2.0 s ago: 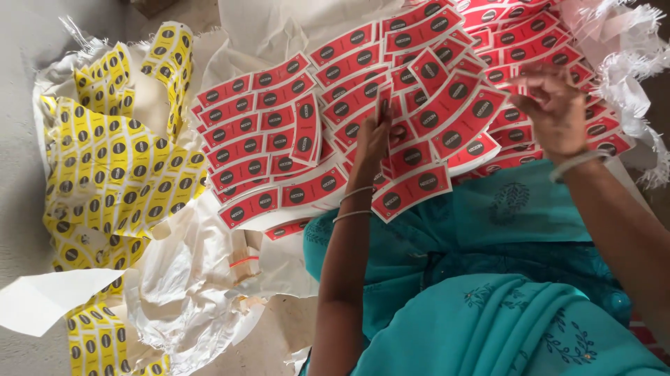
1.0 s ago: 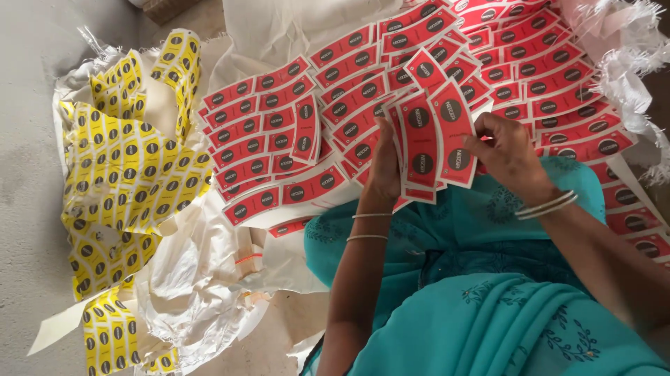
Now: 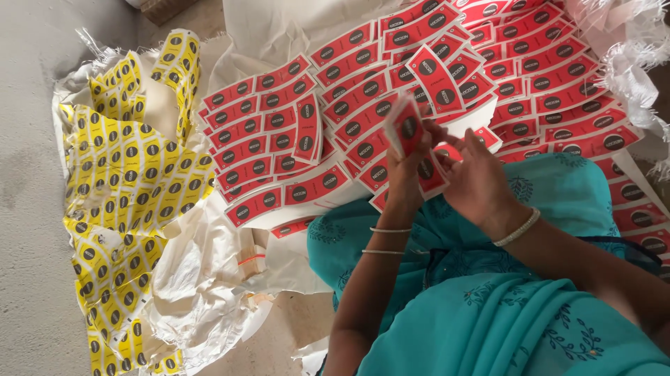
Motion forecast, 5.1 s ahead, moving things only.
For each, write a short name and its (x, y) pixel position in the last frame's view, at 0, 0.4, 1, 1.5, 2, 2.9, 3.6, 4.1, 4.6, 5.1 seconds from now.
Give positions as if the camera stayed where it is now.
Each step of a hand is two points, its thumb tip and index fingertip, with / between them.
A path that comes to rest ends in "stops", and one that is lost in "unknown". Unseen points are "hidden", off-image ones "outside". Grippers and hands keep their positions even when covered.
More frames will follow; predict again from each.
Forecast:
stack of red Nescafe cup blanks: (408, 131) (424, 169) (395, 164) (391, 161) (393, 162) (368, 142) (388, 74) (384, 73) (441, 91) (448, 101)
single red Nescafe cup blank: (437, 80) (437, 80) (424, 82) (414, 84) (431, 70) hidden hidden hidden hidden hidden
sheet of joined red cup blanks: (409, 169) (409, 169) (409, 169) (409, 169) (409, 169) (409, 169) (409, 169) (415, 138) (453, 110) (451, 105)
left hand: (424, 134)/(419, 110) (431, 151)/(439, 138) (392, 141)/(393, 133) (387, 137)/(390, 130) (389, 138)/(393, 135) (378, 146)/(377, 135) (386, 86)/(383, 67) (385, 81)/(378, 72) (444, 107)/(448, 80) (454, 118)/(455, 83)
right hand: (472, 135)/(452, 138) (438, 95)/(429, 74) (430, 107)/(442, 66) (426, 107)/(422, 75) (437, 64)/(440, 61) (470, 82)/(499, 43) (491, 89)/(506, 76) (443, 188)/(434, 185) (507, 113)/(508, 100) (497, 120)/(502, 112)

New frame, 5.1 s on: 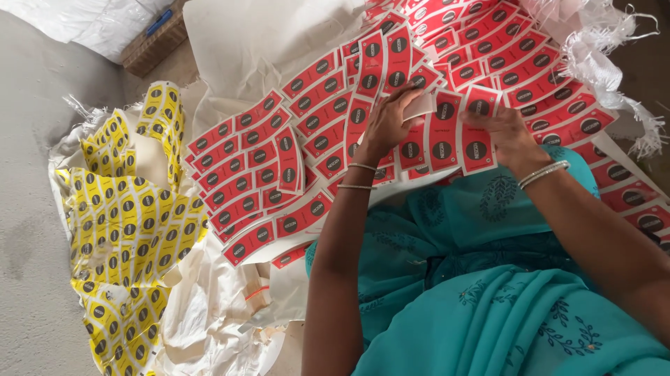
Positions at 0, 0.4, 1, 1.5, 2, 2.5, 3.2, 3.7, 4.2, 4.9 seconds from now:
stack of red Nescafe cup blanks: (417, 106) (409, 101) (405, 97) (410, 99) (406, 104) (395, 136) (390, 142) (386, 195) (385, 200) (362, 192)
sheet of joined red cup blanks: (410, 115) (378, 88) (377, 87) (379, 86) (372, 91) stops
left hand: (425, 121)/(421, 87) (406, 118)/(407, 81) (403, 115)/(397, 80) (407, 114)/(403, 84) (405, 118)/(402, 83) (418, 122)/(415, 117) (380, 129)/(372, 122) (369, 148)/(406, 132) (400, 165)/(409, 140) (371, 156)/(334, 127)
right hand: (466, 117)/(470, 109) (505, 79)/(509, 71) (444, 99)/(465, 77) (472, 75)/(475, 79) (491, 53)/(488, 47) (467, 95)/(465, 84) (545, 37)/(533, 30) (423, 147)/(397, 153) (407, 135)/(396, 109) (406, 173)/(397, 177)

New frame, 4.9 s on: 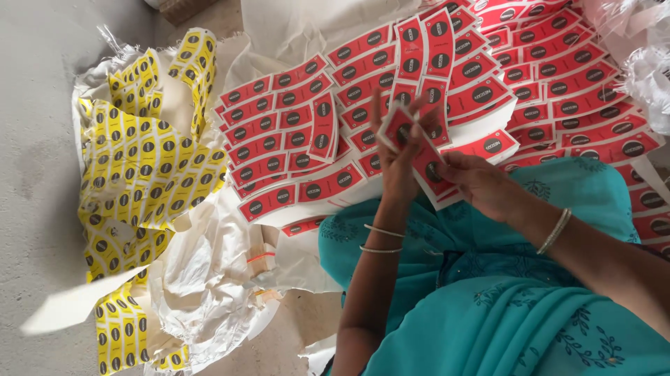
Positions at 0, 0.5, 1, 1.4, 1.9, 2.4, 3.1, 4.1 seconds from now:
stack of red Nescafe cup blanks: (421, 155) (424, 157) (401, 133) (319, 124) (329, 116) (325, 123) stops
sheet of joined red cup blanks: (423, 75) (423, 75) (423, 75) (423, 75) (423, 75) (432, 76) (431, 131) (416, 152)
left hand: (415, 134)/(382, 100) (404, 119)/(394, 109) (400, 124)/(397, 122) (312, 121)/(310, 118) (344, 122)/(322, 121) (402, 90)/(377, 81) (409, 115)/(410, 121) (408, 143)/(406, 149)
right hand: (442, 161)/(430, 165) (465, 148)/(440, 156) (437, 154)/(433, 161) (422, 147)/(419, 145) (469, 121)/(470, 114) (431, 136)/(439, 106) (435, 110)/(438, 103) (482, 86)/(478, 88)

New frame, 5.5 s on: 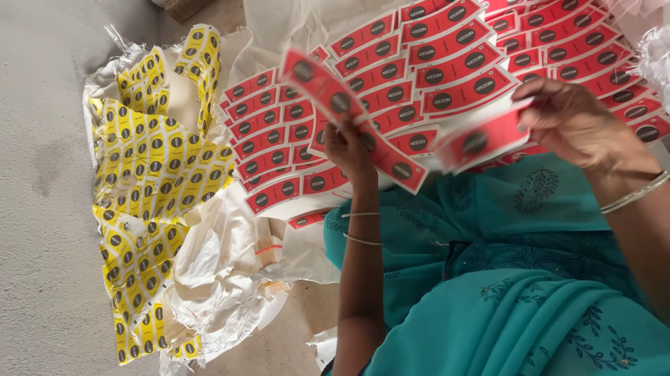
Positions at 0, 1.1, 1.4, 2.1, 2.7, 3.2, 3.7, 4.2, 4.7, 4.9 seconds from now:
sheet of joined red cup blanks: (354, 120) (449, 180) (464, 191) (391, 148) (383, 135) (352, 120) (320, 130) stops
left hand: (346, 117)/(353, 128) (442, 157)/(467, 161) (428, 147)/(473, 150) (413, 157)/(415, 137) (364, 134)/(356, 122) (361, 98)/(334, 62) (344, 129)/(317, 113) (354, 122)/(319, 90) (376, 123)/(373, 91) (441, 56)/(440, 24)
right hand: (518, 108)/(514, 93) (536, 85)/(528, 83) (438, 163)/(434, 153) (447, 117)/(428, 109) (408, 129)/(412, 128) (360, 140)/(359, 153) (414, 148)/(411, 149) (531, 323)/(517, 332) (573, 46)/(567, 38) (523, 71)/(539, 52)

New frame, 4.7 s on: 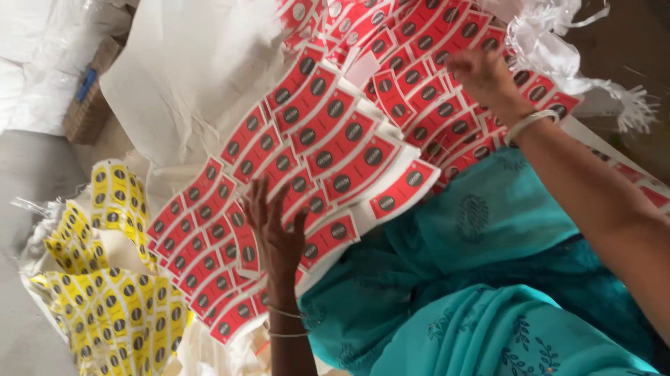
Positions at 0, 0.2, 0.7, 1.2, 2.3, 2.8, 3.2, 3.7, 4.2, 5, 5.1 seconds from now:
bunch of loose red cup blanks: (392, 98) (392, 98) (392, 98) (388, 92) (499, 72) (468, 160) (409, 201) (405, 232) (429, 208) (339, 298) (334, 299)
left hand: (305, 210)/(287, 186) (337, 131)/(323, 104) (356, 99)/(336, 73) unknown
right hand: (454, 67)/(446, 60) (427, 85)/(434, 63) (397, 79)/(407, 68) (377, 76)/(392, 70) (503, 64)/(497, 58) (487, 124)/(497, 113) (448, 176)/(432, 174) (415, 199)/(405, 172) (468, 167)/(449, 159) (388, 203)/(372, 198) (404, 213)/(388, 231)

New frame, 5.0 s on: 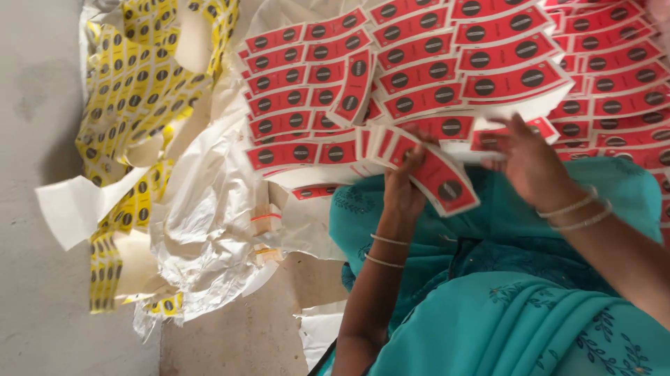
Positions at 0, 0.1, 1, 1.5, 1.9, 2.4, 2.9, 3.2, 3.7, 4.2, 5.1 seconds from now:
bunch of loose red cup blanks: (424, 169) (425, 162) (429, 86) (367, 93) (362, 92) (373, 91) (373, 91) (373, 91) hidden hidden hidden
strip of curved red cup blanks: (502, 44) (502, 44) (502, 44) (502, 44) (502, 44) (502, 44) outside outside (504, 94) (427, 94) (397, 93)
left hand: (423, 153)/(418, 132) (424, 147)/(417, 125) (340, 87)/(337, 77) (351, 75)/(364, 97) (346, 76)/(364, 96) (374, 103)/(376, 97) (374, 96)/(332, 60) (369, 98)/(333, 69) (382, 96)/(391, 82) (364, 89)/(377, 87) (382, 81)/(382, 88)
right hand: (516, 115)/(485, 116) (511, 142)/(472, 160) (441, 89)/(432, 88) (384, 100)/(377, 102) (376, 100)/(366, 100) (442, 49)/(451, 18) (576, 18)/outside outside (536, 36)/(522, 35) (434, 55)/(441, 54) (470, 51)/(466, 52)

